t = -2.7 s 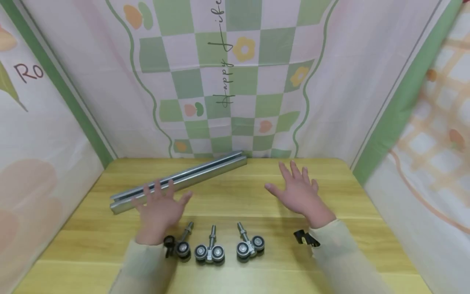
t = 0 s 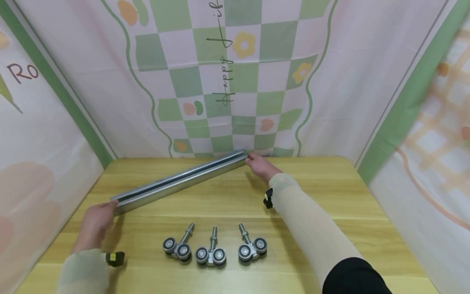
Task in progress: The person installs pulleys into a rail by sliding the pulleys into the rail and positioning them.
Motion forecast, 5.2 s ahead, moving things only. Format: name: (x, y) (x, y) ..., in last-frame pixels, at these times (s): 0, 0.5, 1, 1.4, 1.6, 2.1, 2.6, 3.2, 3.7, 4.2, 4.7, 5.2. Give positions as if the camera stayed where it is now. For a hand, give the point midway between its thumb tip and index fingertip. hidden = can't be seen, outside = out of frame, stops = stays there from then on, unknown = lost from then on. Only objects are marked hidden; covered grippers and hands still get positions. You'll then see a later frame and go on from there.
long silver metal rail: (181, 181) (185, 184) (185, 186) (186, 186) (186, 186) (187, 185) (194, 184) (207, 184) (215, 185) (216, 190) (215, 194) (215, 195)
left hand: (122, 202) (122, 201) (125, 200) (128, 197) (129, 197) (130, 196) (139, 193) (152, 188) (160, 186) (158, 190) (156, 194) (154, 194)
right hand: (257, 155) (260, 154) (259, 161) (259, 163) (260, 163) (260, 163) (269, 165) (283, 174) (291, 178) (293, 181) (294, 185) (294, 190)

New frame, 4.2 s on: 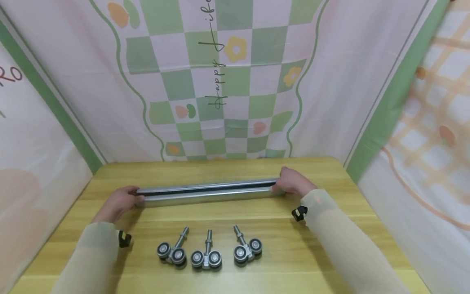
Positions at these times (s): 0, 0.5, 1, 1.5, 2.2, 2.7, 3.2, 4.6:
right hand: (286, 182) (287, 185) (286, 190) (286, 191) (286, 190) (286, 180) (261, 205) (247, 231)

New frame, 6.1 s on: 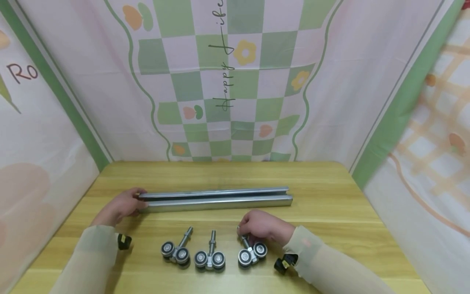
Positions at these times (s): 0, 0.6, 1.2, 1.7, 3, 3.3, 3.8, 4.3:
metal wheeled pulley with bolt: (250, 251) (252, 251) (254, 253) (254, 251) (254, 246) (255, 245) (261, 240) (264, 239)
right hand: (249, 235) (251, 233) (255, 230) (256, 229) (261, 238) (263, 234) (270, 231) (275, 231)

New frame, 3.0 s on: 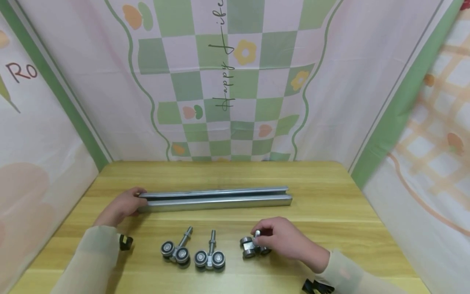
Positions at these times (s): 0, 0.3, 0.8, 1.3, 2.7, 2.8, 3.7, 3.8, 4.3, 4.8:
metal wheeled pulley with bolt: (254, 245) (255, 244) (261, 240) (264, 238) (289, 224) (290, 223) (299, 219) (300, 219) (306, 217) (315, 213)
right hand: (261, 238) (263, 234) (270, 230) (275, 230) (299, 215) (301, 215) (310, 210) (311, 209) (319, 207) (328, 202)

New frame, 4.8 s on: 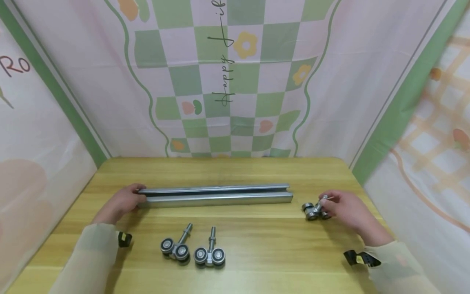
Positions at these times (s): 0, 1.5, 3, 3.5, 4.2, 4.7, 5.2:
metal wheeled pulley with bolt: (316, 210) (320, 195) (301, 194) (299, 194) (295, 193) (291, 192) (290, 193)
right hand: (329, 200) (331, 183) (313, 182) (311, 183) (306, 182) (305, 178) (303, 178)

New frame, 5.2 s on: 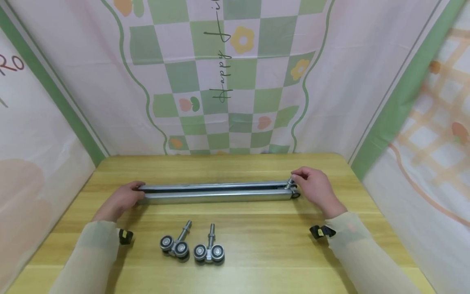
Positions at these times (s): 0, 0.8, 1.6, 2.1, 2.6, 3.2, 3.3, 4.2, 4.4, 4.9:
metal wheeled pulley with bolt: (289, 189) (283, 189) (274, 188) (270, 187) (266, 188) (258, 188) (256, 188) (243, 188) (239, 188) (231, 188)
right hand: (302, 175) (296, 175) (286, 176) (281, 177) (277, 177) (268, 177) (266, 178) (251, 179) (247, 179) (238, 180)

